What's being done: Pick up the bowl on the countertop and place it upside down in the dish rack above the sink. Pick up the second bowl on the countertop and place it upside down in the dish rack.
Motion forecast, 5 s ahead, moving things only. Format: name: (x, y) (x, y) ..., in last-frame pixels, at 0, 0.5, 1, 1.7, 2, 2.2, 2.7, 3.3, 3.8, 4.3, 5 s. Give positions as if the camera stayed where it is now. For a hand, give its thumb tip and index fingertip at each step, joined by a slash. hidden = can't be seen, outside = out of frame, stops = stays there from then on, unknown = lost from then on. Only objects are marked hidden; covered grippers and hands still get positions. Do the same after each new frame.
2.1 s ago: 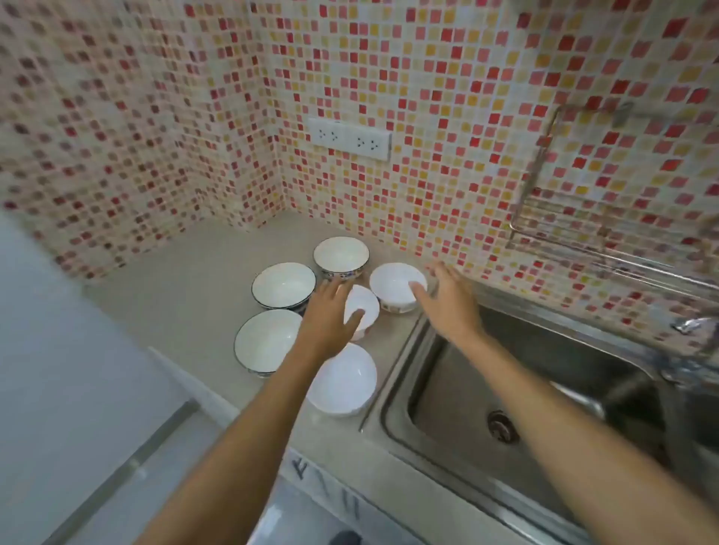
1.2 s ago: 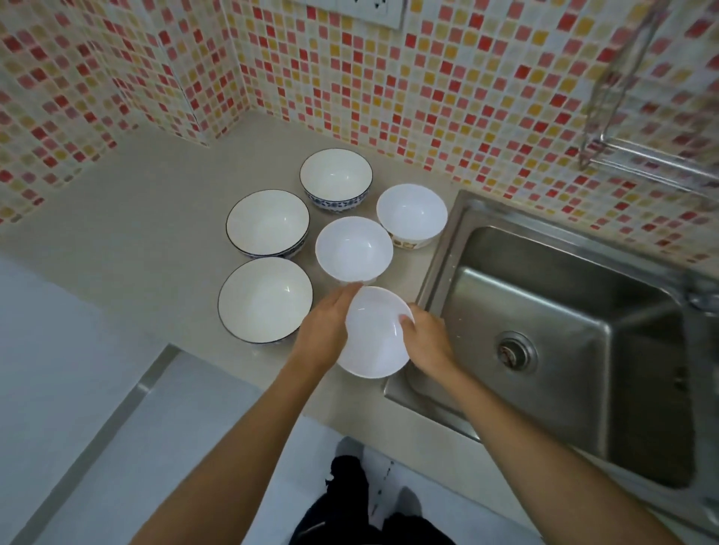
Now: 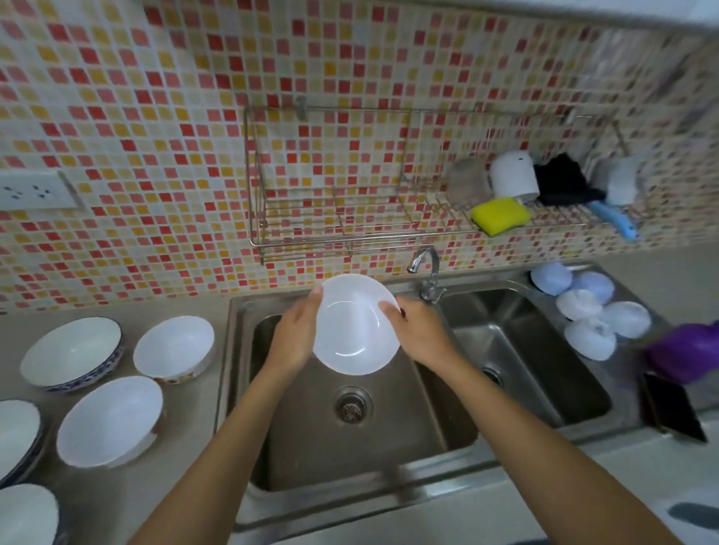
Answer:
white cartoon bowl: (355, 324) (361, 206) (378, 191) (366, 219) (363, 216) (368, 215) (371, 210) stops
white cartoon bowl: (111, 423) (111, 423) (111, 423) (111, 423) (111, 423) (111, 423) (111, 423) (111, 423) (111, 423) (133, 423) (271, 343)
left hand: (321, 284)/(331, 284) (327, 164)/(336, 166) (399, 199)/(381, 160) (387, 228)/(386, 198) (389, 231)/(373, 208) (392, 225)/(376, 205) (382, 219)/(377, 193) (275, 303)/(241, 275) (102, 440)/(67, 413) (78, 437)/(80, 425) (239, 317)/(244, 316)
right hand: (384, 300)/(380, 315) (409, 226)/(416, 208) (407, 234)/(423, 210) (409, 232)/(423, 210) (413, 233)/(421, 212) (417, 231)/(418, 216) (417, 234)/(419, 218) (295, 340)/(305, 302) (132, 424)/(165, 398) (175, 427)/(181, 411) (307, 346)/(305, 336)

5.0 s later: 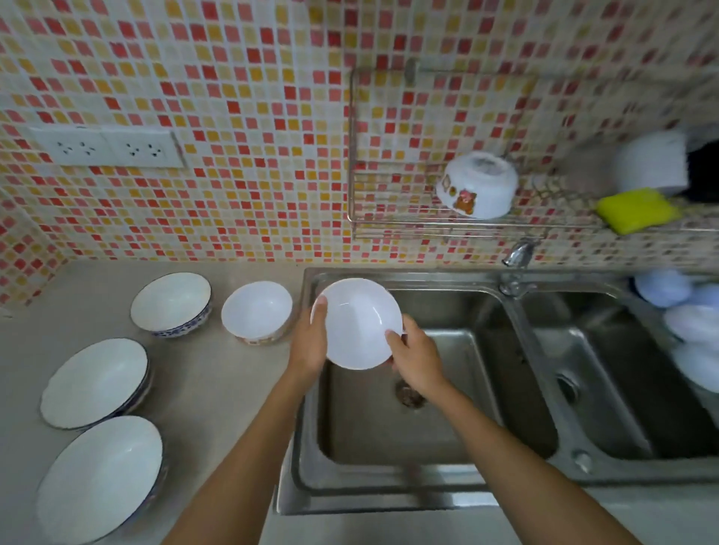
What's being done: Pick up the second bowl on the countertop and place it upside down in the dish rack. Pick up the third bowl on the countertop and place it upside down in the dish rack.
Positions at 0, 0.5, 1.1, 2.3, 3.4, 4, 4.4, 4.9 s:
white cartoon bowl: (357, 324) (421, 241) (437, 143) (405, 190) (395, 183) stops
left hand: (328, 293)/(332, 292) (375, 196)/(377, 190) (446, 151)/(419, 112) (423, 211)/(406, 177) (422, 203)/(401, 169) (295, 302)/(279, 284) (229, 323)/(217, 325) (243, 337)/(234, 332)
right hand: (390, 331)/(386, 320) (491, 223)/(466, 232) (497, 219)/(500, 203) (498, 219)/(497, 205) (494, 226)/(496, 206) (347, 312)/(358, 283) (270, 314)/(301, 301) (301, 323)/(297, 316)

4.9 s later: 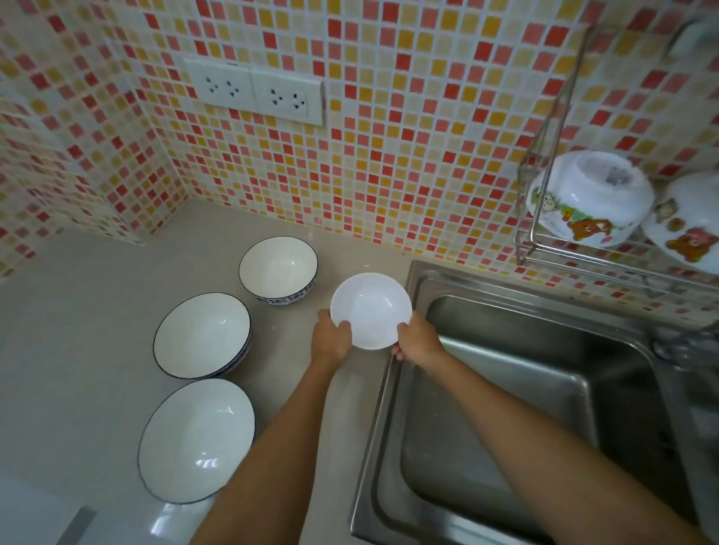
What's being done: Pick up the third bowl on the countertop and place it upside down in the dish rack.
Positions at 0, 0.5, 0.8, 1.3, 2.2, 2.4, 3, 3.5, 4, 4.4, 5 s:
white cartoon bowl: (591, 199) (591, 199) (591, 199) (591, 199) (591, 199) (591, 199) (591, 199) (591, 199) (587, 197) (574, 197) (574, 197)
white cartoon bowl: (371, 310) (487, 347) (584, 363) outside outside outside outside outside (690, 221) (665, 214) (665, 214)
left hand: (343, 326)/(333, 315) (462, 341)/(448, 318) (549, 340)/(557, 322) outside outside outside outside outside/(696, 156) (642, 205)/(629, 171) (651, 257)/(620, 205) (293, 368)/(266, 333)
right hand: (407, 328)/(401, 316) (525, 370)/(513, 350) (608, 382)/(592, 359) outside outside outside outside outside outside outside (365, 392)/(381, 346)

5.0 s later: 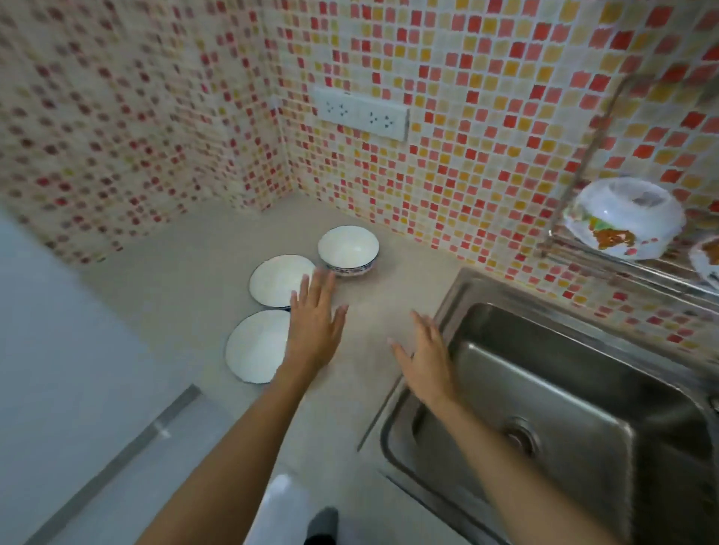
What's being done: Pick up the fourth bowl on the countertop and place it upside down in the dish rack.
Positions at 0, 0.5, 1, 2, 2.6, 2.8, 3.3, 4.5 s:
blue-patterned bowl: (258, 346) (270, 349) (321, 354) (571, 350) (684, 219) (710, 180) outside (617, 220)
left hand: (342, 304)/(329, 276) (238, 347)/(235, 341) (286, 347)/(293, 341) (571, 316)/(550, 301) (684, 148)/(663, 160) outside/(705, 88) outside (644, 266)/(678, 197)
right hand: (392, 340)/(413, 312) (287, 351)/(304, 344) (352, 366)/(352, 359) (635, 379)/(628, 355) outside outside outside outside

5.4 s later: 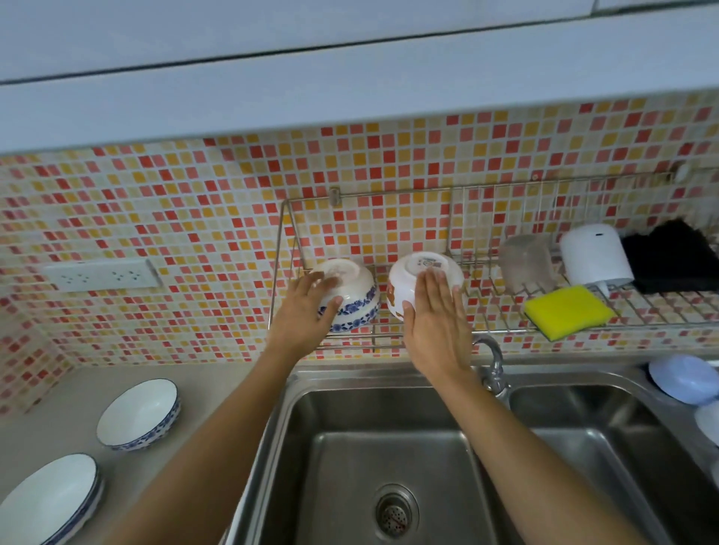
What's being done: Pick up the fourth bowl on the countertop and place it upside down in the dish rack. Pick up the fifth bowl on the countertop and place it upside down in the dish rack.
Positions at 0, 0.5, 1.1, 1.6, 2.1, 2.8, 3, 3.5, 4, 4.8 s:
blue-patterned bowl: (48, 501) (48, 501) (48, 501) (61, 502) (136, 468) (309, 393) (336, 361) (382, 251) (438, 250) (433, 288)
left hand: (339, 296)/(335, 277) (313, 368)/(297, 330) outside (0, 543)/(15, 532) (75, 505)/(88, 487) (250, 376)/(278, 365) (264, 344)/(302, 332) (352, 226)/(336, 216) (447, 288)/(441, 228) (433, 326)/(444, 268)
right hand: (410, 300)/(427, 274) (366, 357)/(389, 320) (81, 511)/(110, 480) (82, 509)/(98, 507) (160, 490)/(158, 485) (346, 418)/(335, 422) (387, 360)/(387, 391) (470, 333)/(481, 307) stops

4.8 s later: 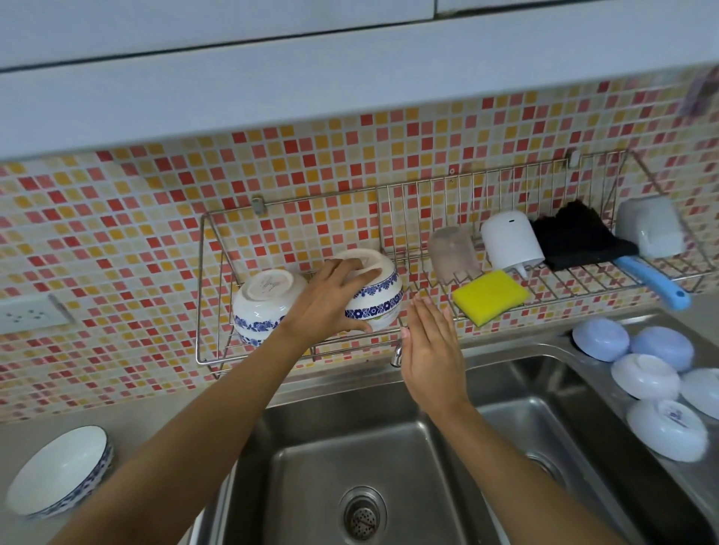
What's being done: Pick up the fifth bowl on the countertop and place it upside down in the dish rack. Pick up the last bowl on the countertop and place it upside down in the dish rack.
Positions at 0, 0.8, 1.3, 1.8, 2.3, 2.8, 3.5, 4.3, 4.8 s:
blue-patterned bowl: (60, 471) (60, 471) (60, 471) (60, 471) (60, 471) (60, 471) (82, 468) (155, 468) (228, 438)
left hand: (369, 327)/(374, 267) (359, 293)/(351, 264) (286, 311)/(283, 286) (274, 343)/(260, 308) (100, 467)/(101, 439) outside (31, 497)/(47, 481) (69, 464)/(113, 446) (143, 434)/(184, 406)
right hand: (409, 329)/(414, 304) (408, 328)/(414, 304) (407, 329)/(414, 307) (404, 330)/(414, 304) (184, 482)/(188, 449) (66, 487)/(109, 453) (107, 478)/(112, 470) (201, 482)/(196, 468) (278, 439)/(265, 433)

